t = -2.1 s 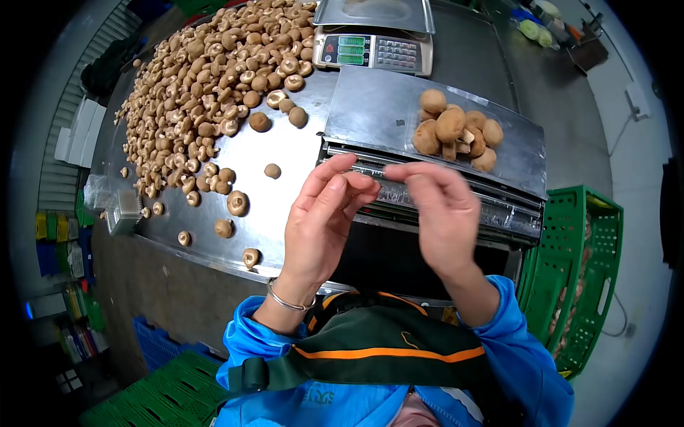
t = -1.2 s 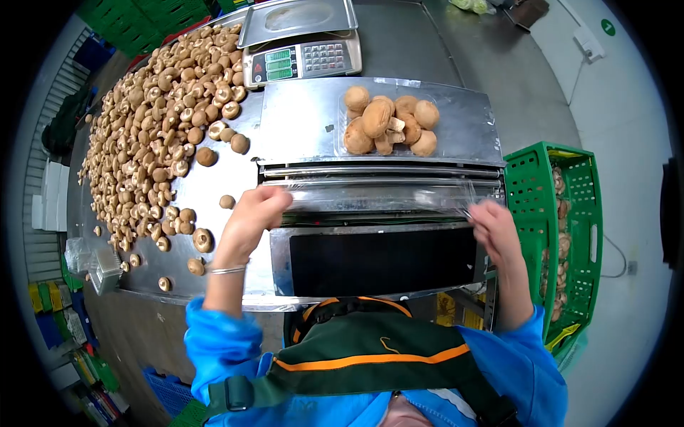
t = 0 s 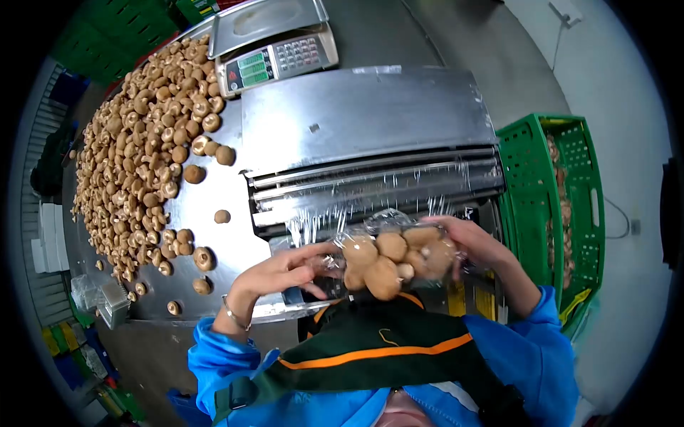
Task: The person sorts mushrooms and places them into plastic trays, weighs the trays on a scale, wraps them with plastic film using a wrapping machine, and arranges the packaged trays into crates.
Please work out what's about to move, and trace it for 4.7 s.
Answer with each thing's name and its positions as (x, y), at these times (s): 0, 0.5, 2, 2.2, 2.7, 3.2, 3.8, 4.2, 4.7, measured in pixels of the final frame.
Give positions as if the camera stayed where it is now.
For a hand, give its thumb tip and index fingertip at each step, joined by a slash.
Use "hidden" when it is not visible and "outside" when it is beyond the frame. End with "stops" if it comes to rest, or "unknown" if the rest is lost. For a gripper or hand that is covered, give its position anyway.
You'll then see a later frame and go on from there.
clear tray of mushrooms: (393, 259) (369, 297) (560, 276) (563, 273) hidden hidden hidden hidden hidden
clear tray of mushrooms: hidden hidden hidden hidden hidden hidden (188, 241) (202, 225) (149, 215)
sheet of clear plastic film: (390, 246) (370, 296) hidden hidden hidden hidden hidden hidden hidden
left hand: (315, 266)/(339, 249) (262, 285)/(273, 293) (295, 201)/(294, 188) (182, 232)/(180, 224) (129, 305)/(121, 305) (110, 301)/(110, 302) (179, 302)/(173, 292) (168, 279)/(140, 271) (128, 229)/(110, 215)
right hand: (448, 227)/(426, 222) (468, 274)/(464, 291) (551, 273)/(541, 274) (546, 273)/(537, 275) (569, 191)/(578, 174) (199, 208)/(212, 204) (180, 261)/(185, 236) (197, 209)/(204, 173) (143, 221)/(158, 199)

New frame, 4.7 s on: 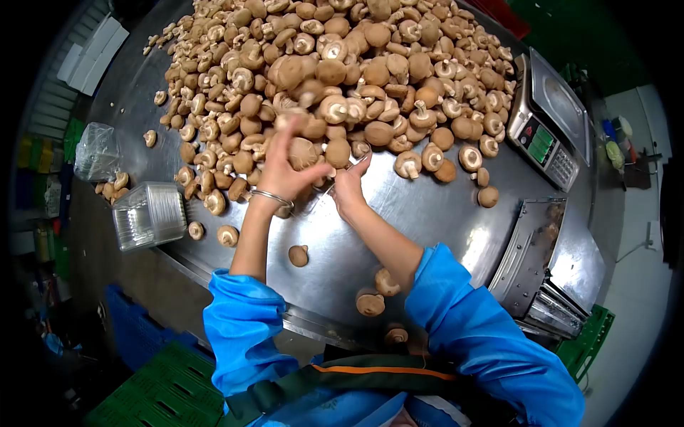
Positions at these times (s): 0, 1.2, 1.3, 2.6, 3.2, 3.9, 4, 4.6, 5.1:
clear tray of mushrooms: (337, 160) (571, 146) (576, 133) (614, 150) (574, 119) (585, 126) (600, 145) (604, 298) (598, 297)
brown mushroom with white stem: hidden (441, 178) (434, 186) (530, 209) hidden hidden hidden hidden hidden
large brown mushroom: hidden hidden hidden hidden (556, 119) (547, 134) (613, 156) hidden hidden
left hand: (327, 171)/(298, 116) (446, 194)/(443, 180) (439, 204)/(436, 192) (538, 217)/(532, 191) (555, 136)/(554, 113) (551, 146)/(547, 123) (613, 170)/(612, 140) (598, 301)/(616, 272) (585, 314)/(606, 285)
right hand: (332, 165)/(365, 152) (579, 182)/(570, 167) (584, 168)/(577, 156) (606, 187)/(606, 169) (584, 140)/(579, 136) (592, 146)/(586, 140) (603, 165)/(599, 157) (597, 310)/(603, 295) (603, 304)/(611, 285)

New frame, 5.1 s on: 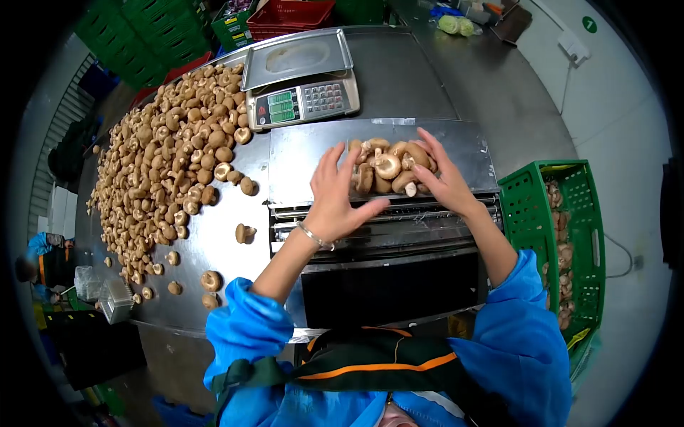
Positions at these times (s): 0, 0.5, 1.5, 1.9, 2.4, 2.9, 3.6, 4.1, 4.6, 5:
clear tray of mushrooms: (389, 168) (391, 167) (392, 166) (392, 166) (392, 166) (391, 177) (390, 299) (331, 337) (320, 334) (329, 342)
sheet of clear plastic film: hidden hidden (391, 220) (388, 230) (386, 146) (381, 176) (379, 297) (330, 335) (312, 335) (321, 343)
left hand: (381, 204)/(357, 147) (393, 250)/(383, 249) (304, 226)/(323, 217) (298, 240)/(300, 239) (309, 83)/(306, 87) (350, 140)/(353, 155) (313, 287)/(323, 295) (285, 333)/(292, 330) (258, 331)/(268, 334) (259, 338)/(264, 344)
right hand: (417, 166)/(418, 134) (416, 170)/(418, 137) (465, 216)/(459, 212) (481, 231)/(478, 230) (449, 103)/(449, 105) (434, 147)/(421, 160) (445, 295)/(437, 297) (398, 324)/(393, 332) (367, 320)/(362, 321) (406, 327)/(405, 345)

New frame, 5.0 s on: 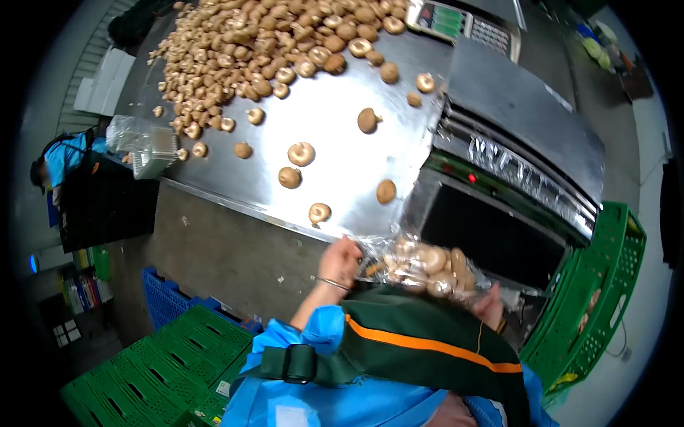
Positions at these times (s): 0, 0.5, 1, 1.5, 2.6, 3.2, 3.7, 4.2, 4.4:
clear tray of mushrooms: hidden hidden hidden (510, 375) (510, 375) (508, 387) (466, 417) outside outside
clear tray of mushrooms: (422, 269) (409, 295) (550, 377) (488, 382) (485, 378) (495, 400) (441, 407) outside (501, 395)
green crate of packed mushrooms: (588, 299) (588, 299) (588, 299) (588, 299) (588, 299) (514, 330) (493, 346) (482, 366) (480, 352)
sheet of clear plastic film: (419, 267) (411, 289) hidden hidden hidden hidden hidden hidden hidden
left hand: (347, 238)/(352, 247) (408, 265)/(417, 245) (355, 321)/(381, 304) (498, 371)/(504, 362) (507, 359)/(503, 349) (541, 329)/(533, 312) (528, 297)/(528, 294) (586, 300)/(576, 298) (574, 298)/(564, 298)
right hand: (496, 283)/(492, 300) (456, 279)/(459, 274) (561, 392)/(571, 369) (502, 381)/(493, 380) (480, 366)/(484, 364) (487, 398)/(490, 397) (443, 418)/(451, 422) outside (447, 409)/(429, 424)

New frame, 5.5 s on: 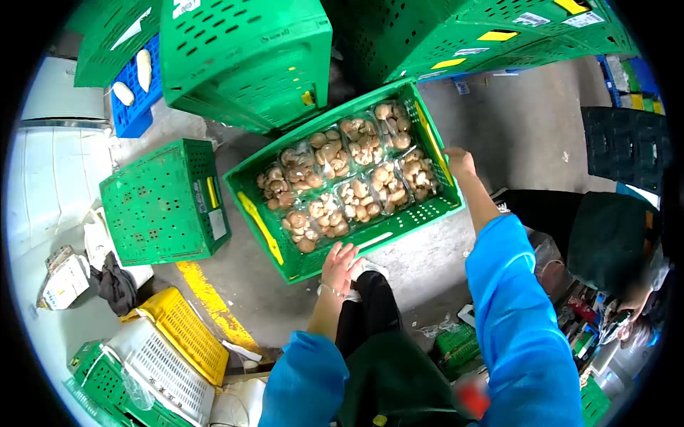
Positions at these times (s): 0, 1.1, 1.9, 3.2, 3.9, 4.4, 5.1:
clear tray of mushrooms: (393, 126) (470, 155) hidden (393, 83) (385, 86) (348, 44) hidden
clear tray of mushrooms: (418, 175) (486, 221) hidden (407, 105) (400, 106) (361, 64) hidden
green crate of packed mushrooms: (344, 179) (328, 160) (328, 160) (362, 128) (360, 118) (382, 76) (382, 76)
empty green crate: (248, 59) (248, 59) (248, 59) (248, 59) (248, 59) (270, 1) (92, 34)
left hand: (348, 253)/(341, 243) (223, 414)/(226, 401) (211, 372)/(214, 376) (336, 105)/(340, 86) (341, 105)/(339, 86) (306, 241)/(296, 229) (354, 257)/(349, 260)
right hand: (440, 159)/(439, 153) (470, 340)/(463, 333) unknown

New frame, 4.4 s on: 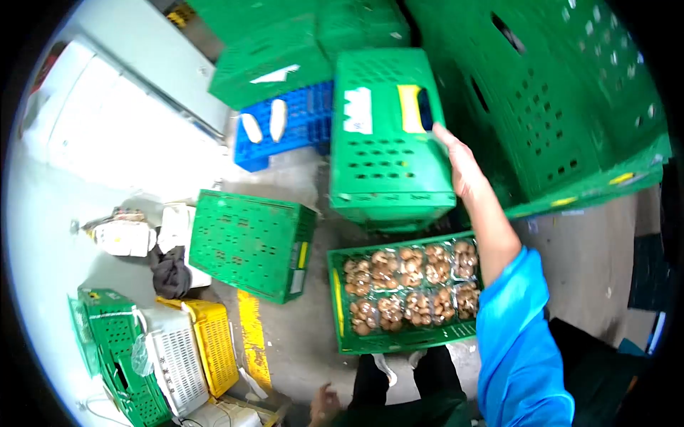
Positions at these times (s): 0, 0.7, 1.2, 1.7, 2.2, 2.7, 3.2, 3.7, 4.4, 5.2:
empty green crate: (390, 139) hidden hidden outside outside hidden hidden hidden hidden hidden
left hand: (334, 396)/(330, 384) outside unknown

